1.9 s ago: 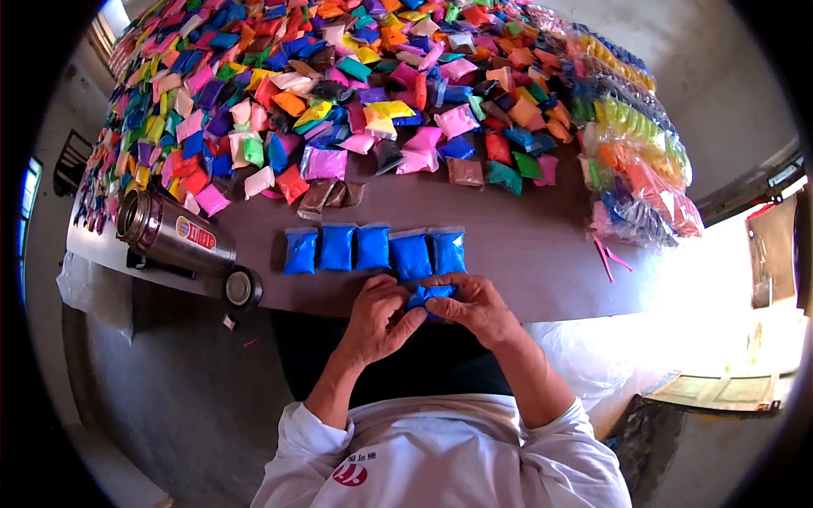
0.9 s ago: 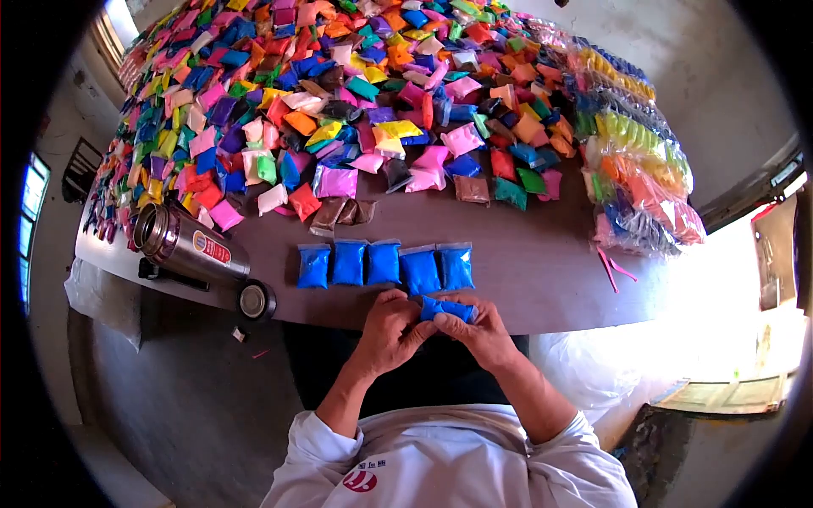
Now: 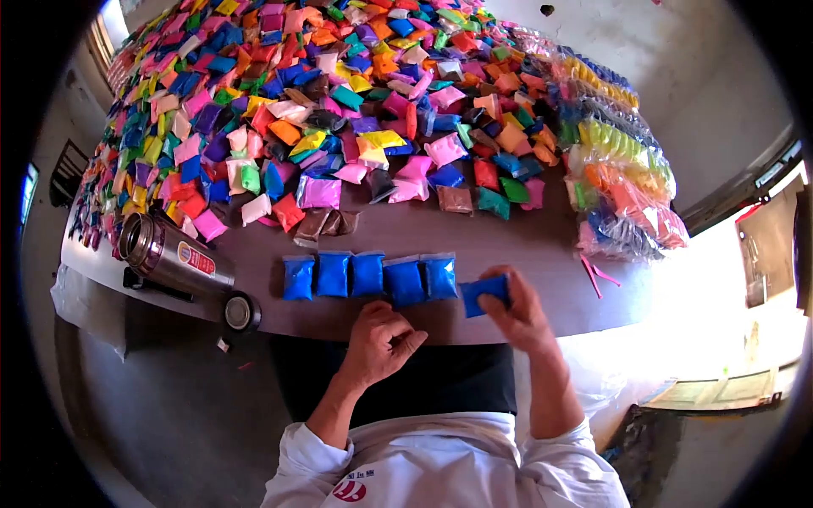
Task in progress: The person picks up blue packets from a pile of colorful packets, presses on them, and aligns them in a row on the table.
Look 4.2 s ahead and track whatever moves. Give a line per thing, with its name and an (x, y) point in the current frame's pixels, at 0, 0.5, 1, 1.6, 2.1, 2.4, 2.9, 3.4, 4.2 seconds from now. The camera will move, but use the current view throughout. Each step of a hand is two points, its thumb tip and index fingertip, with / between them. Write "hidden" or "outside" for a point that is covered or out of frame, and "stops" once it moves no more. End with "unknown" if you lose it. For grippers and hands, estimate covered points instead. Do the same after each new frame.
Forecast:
blue packet: (367, 274) (367, 274) (353, 277) (324, 275) (322, 278) (320, 279) (318, 272) stops
blue packet: (404, 282) (404, 282) (404, 282) (404, 282) (404, 282) (404, 282) (404, 282) (404, 282) (386, 264)
blue packet: (484, 296) (471, 272) stops
left hand: (427, 336)/(409, 338) (425, 333)/(408, 338) (422, 333)/(409, 337) (423, 334)/(409, 337) (421, 333)/(418, 315) (420, 334)/(415, 325) (421, 335)/(410, 337) stops
right hand: (483, 297)/(484, 281) (469, 265)/(472, 233) (361, 290)/(347, 262) (381, 265)/(380, 244) (296, 287)/(293, 268) (313, 280)/(313, 260) (344, 277)/(339, 252) (441, 304)/(427, 265) (390, 287)/(390, 250)

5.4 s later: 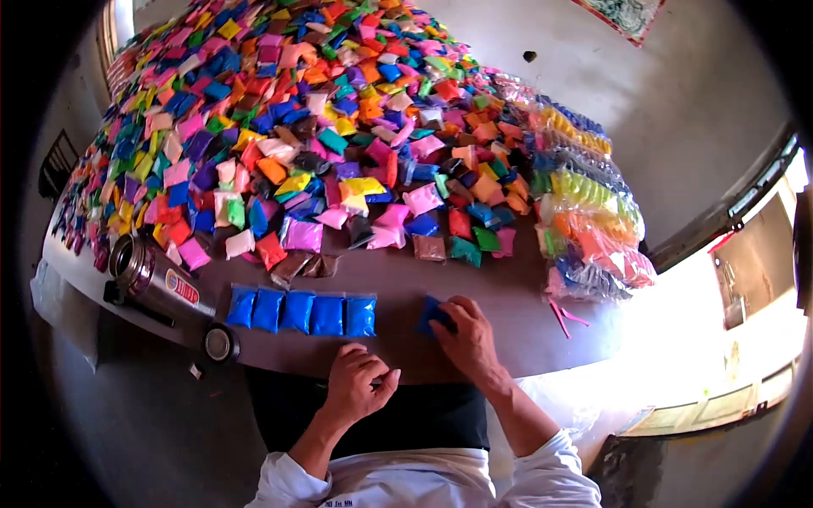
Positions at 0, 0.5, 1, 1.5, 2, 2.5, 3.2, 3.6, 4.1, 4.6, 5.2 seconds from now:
blue packet: (436, 316) (391, 310) stops
blue packet: hidden hidden hidden (514, 188) (394, 360) (396, 361) (395, 356) stops
left hand: (398, 372)/(383, 379) (398, 371)/(384, 377) (397, 368)/(386, 375) (397, 367)/(385, 376) (396, 376)/(383, 370) (400, 382)/(388, 367) (397, 374)/(383, 362) (396, 374)/(380, 370) (397, 375)/(381, 364) (398, 373)/(384, 366) (387, 369)/(378, 368)
right hand: (438, 321)/(446, 304) (456, 246)/(459, 235) (511, 167)/(521, 171) (528, 191)/(524, 188) (411, 360)/(399, 341) (398, 368)/(391, 361) (397, 356)/(388, 353) (398, 360)/(391, 357) (395, 361)/(398, 365) (392, 361)/(391, 362) (401, 355)/(391, 353)

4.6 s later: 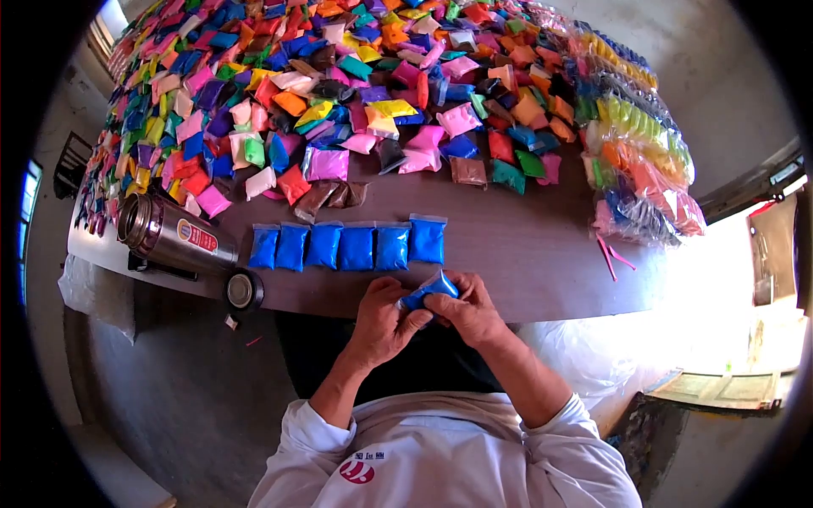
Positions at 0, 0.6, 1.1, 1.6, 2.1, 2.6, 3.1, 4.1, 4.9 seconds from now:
blue packet: (429, 292) (424, 292) (428, 289) (433, 293) (460, 243) stops
dark blue packet: hidden hidden hidden hidden hidden hidden hidden (521, 131) (524, 91)
left hand: (433, 312)/(418, 303) (421, 307)/(411, 306) (429, 307)/(416, 301) (435, 314)/(418, 306) (432, 306)/(413, 317) stops
right hand: (427, 298)/(425, 298) (437, 291)/(426, 288) (439, 285)/(427, 282) (431, 305)/(429, 305) (463, 266)/(466, 232) (467, 259)/(475, 240) (520, 112)/(519, 105) (538, 137)/(528, 147) (469, 117)/(474, 95)

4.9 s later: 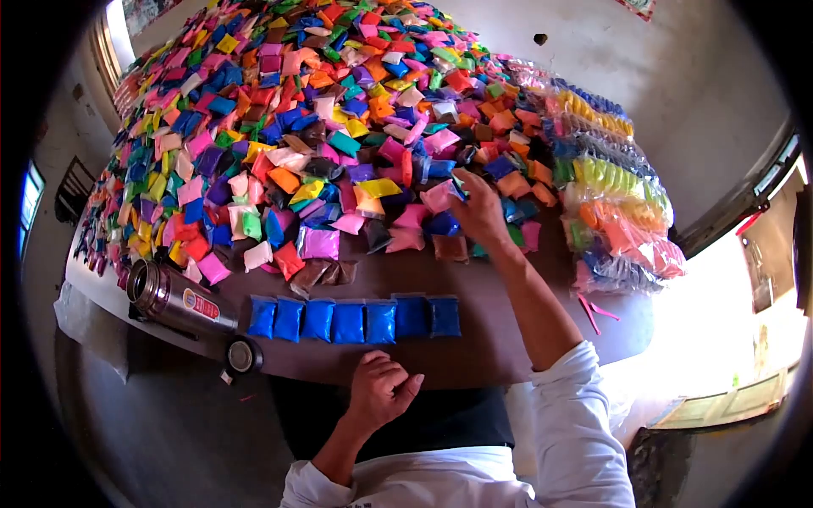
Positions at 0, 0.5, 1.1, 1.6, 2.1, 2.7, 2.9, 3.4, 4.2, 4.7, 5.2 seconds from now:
pink packet: (440, 196) hidden hidden (491, 191) (491, 191) (491, 191) (491, 191) (491, 191) hidden hidden hidden
yellow packet: (380, 188) (380, 188) (380, 188) (380, 188) (380, 188) (380, 188) (380, 188) (380, 188) (435, 173) (425, 183) (425, 183)
right hand: (449, 195)/(454, 174) (482, 187)/(481, 173) (472, 184)/(473, 179) (466, 202)/(461, 190) (468, 183)/(467, 169) (460, 181)/(469, 177) (477, 183)/(480, 189) (381, 220)/(385, 182) (457, 180)/(458, 173) (346, 192)/(345, 171) (413, 109)/(424, 101)

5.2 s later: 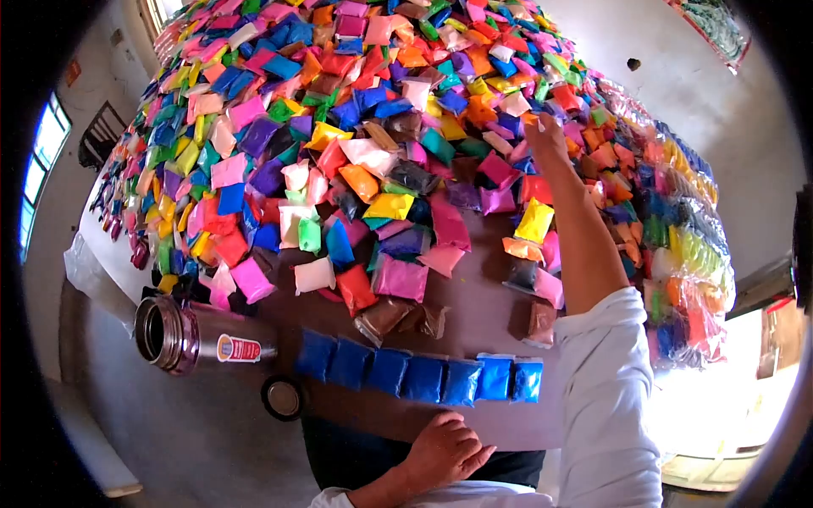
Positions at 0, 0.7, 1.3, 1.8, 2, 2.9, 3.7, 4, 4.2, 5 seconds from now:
dark blue packet: hidden (536, 131) (571, 309) (560, 194) stops
dark blue packet: hidden hidden (406, 240) (406, 240) (406, 240) (402, 245) (467, 277) (469, 271) (467, 266) (465, 196)
left hand: (494, 452)/(472, 452) (491, 453)/(470, 457) (494, 442)/(474, 451) (536, 464)/(513, 464) (549, 455)/(524, 453) (550, 447)/(531, 444) (531, 449)/(520, 449) (488, 478)/(482, 471) (480, 477)/(468, 475) (324, 401)/(324, 407)
right hand: (524, 123)/(535, 115) (553, 135)/(551, 145) (598, 317)/(588, 313) (566, 268)/(565, 254) (556, 279)/(555, 271) (416, 258)/(413, 238) (483, 283)/(474, 276) (487, 275)/(478, 271) (483, 269)/(477, 268) (467, 213)/(466, 200)

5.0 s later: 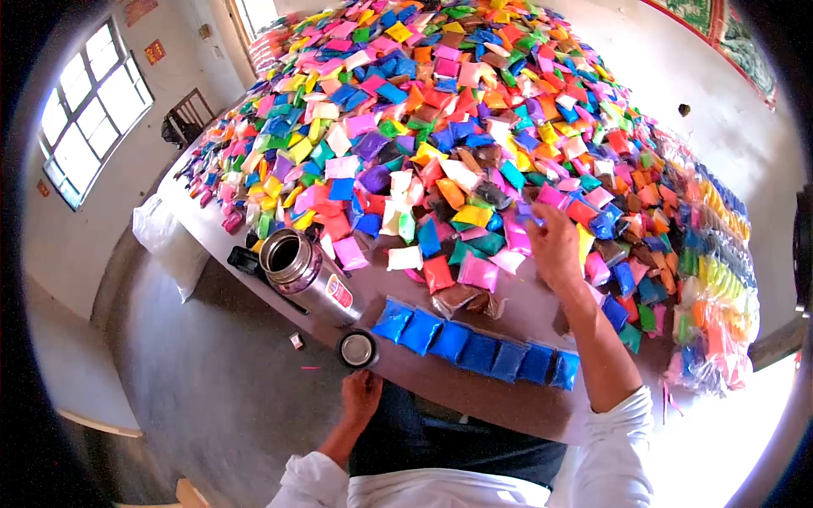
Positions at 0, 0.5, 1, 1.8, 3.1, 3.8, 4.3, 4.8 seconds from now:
blue packet: hidden (351, 211) (359, 218) (487, 211) hidden (494, 228) stops
blue packet: hidden hidden hidden hidden hidden (480, 172) (550, 408) (561, 425)
left hand: (378, 378)/(376, 383) (397, 376)/(391, 368) (400, 381)/(393, 363) (399, 378)/(394, 363) (405, 377)/(395, 360) (391, 378)/(383, 364) (427, 404)/(426, 409) (521, 464)/(512, 470)
right hand: (530, 220)/(530, 212) (369, 236)/(365, 227) (372, 235)/(377, 221) (499, 210)/(502, 195) (447, 156)/(448, 148) (486, 170)/(482, 167) (560, 409)/(556, 395) (575, 424)/(569, 413)

